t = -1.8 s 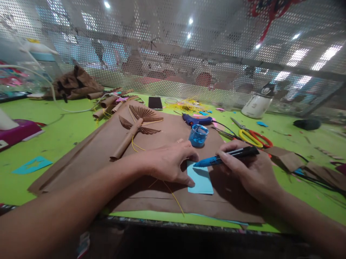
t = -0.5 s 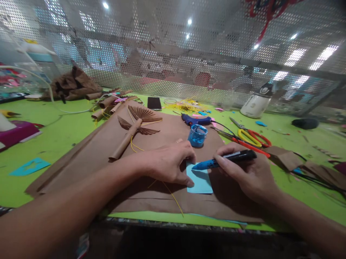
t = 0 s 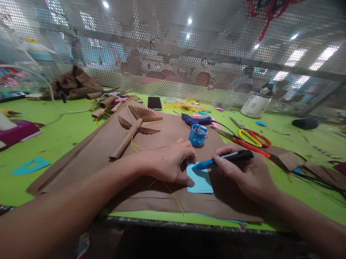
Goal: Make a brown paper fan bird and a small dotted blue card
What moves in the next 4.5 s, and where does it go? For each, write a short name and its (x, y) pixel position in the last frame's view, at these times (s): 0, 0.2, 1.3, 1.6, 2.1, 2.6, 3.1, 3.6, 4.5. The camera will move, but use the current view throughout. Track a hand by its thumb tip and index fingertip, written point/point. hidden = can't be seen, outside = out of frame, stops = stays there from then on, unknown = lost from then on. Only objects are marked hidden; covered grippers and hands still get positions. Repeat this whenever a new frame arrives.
black marker with blue tip: (223, 160) (223, 161) (223, 161) (223, 160) (223, 159) (222, 159) (222, 159) (236, 151) (207, 123)
right hand: (215, 158)/(216, 163) (215, 159)/(216, 163) (215, 158)/(216, 163) (216, 158)/(217, 163) (215, 157)/(216, 162) (216, 158)/(217, 163) (216, 157)/(217, 164) (231, 146)/(231, 150) (199, 122)/(204, 129)

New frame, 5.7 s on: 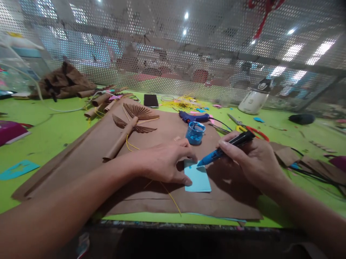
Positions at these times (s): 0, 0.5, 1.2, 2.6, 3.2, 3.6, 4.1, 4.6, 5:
black marker with blue tip: (225, 149) (224, 150) (224, 151) (223, 151) (223, 152) (223, 152) (228, 149) (242, 138) (226, 150)
right hand: (221, 144)/(220, 151) (218, 148)/(220, 157) (217, 148)/(220, 158) (217, 148)/(220, 158) (216, 148)/(220, 158) (217, 148)/(220, 158) (221, 144)/(224, 154) (240, 132)/(236, 138) (220, 147)/(221, 156)

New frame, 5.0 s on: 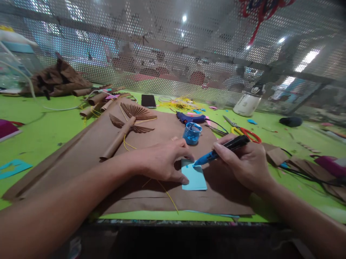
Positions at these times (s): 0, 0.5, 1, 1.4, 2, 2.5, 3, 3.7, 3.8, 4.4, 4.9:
black marker with blue tip: (221, 150) (218, 152) (219, 152) (227, 147) (223, 115) (204, 120) (211, 115) (215, 150) stops
right hand: (215, 147)/(216, 156) (212, 149)/(214, 158) (213, 149)/(215, 158) (221, 142)/(222, 151) (221, 109)/(219, 118) (196, 117)/(206, 129) (206, 110)/(213, 122) (211, 145)/(212, 153) (211, 146)/(211, 154) (208, 149)/(209, 158) (208, 149)/(209, 158)

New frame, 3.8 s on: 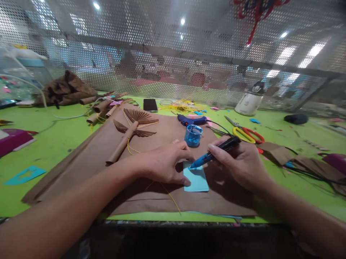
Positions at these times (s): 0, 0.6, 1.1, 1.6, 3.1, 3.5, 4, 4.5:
black marker with blue tip: (215, 153) (213, 154) (213, 154) (213, 154) (248, 130) (238, 109) (218, 110) (206, 119)
right hand: (211, 148)/(212, 155) (208, 151)/(209, 160) (208, 151)/(210, 159) (208, 151)/(210, 159) (248, 121)/(243, 129) (239, 100)/(236, 108) (216, 102)/(217, 111) (201, 115)/(205, 123)

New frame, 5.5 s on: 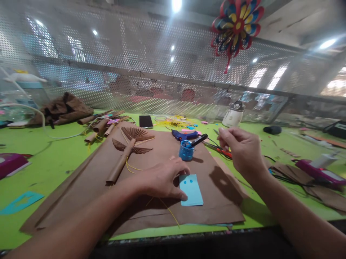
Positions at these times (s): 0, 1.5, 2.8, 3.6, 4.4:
small light blue card: (191, 190) (195, 165) (194, 167) (189, 168) (203, 164)
left hand: (188, 204)/(189, 179) (193, 177)/(196, 153) (192, 166)/(193, 163) (192, 161)/(190, 162) (191, 155)/(189, 160)
right hand: (219, 133)/(218, 145) (206, 162)/(206, 168) (209, 158)/(210, 163) (202, 189)/(194, 157) (212, 163)/(207, 161)

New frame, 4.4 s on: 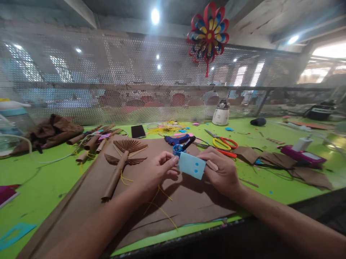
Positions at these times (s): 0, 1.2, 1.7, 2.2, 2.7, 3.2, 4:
small light blue card: (192, 165) (178, 169) (176, 168) (162, 150) (158, 150) (165, 155) (167, 157)
scissors with yellow and red handles: (220, 141) (220, 141) (221, 141) (246, 142) (223, 185) (221, 186) (218, 188)
left hand: (180, 159)/(180, 164) (179, 168)/(174, 163) (172, 168)/(168, 163) (157, 152)/(156, 146) (154, 151)/(154, 144) (163, 157)/(161, 154) (165, 160)/(163, 157)
right hand: (201, 163)/(196, 162) (230, 141)/(230, 145) (217, 140)/(219, 138) (231, 145)/(226, 140) (212, 190)/(207, 186) unknown

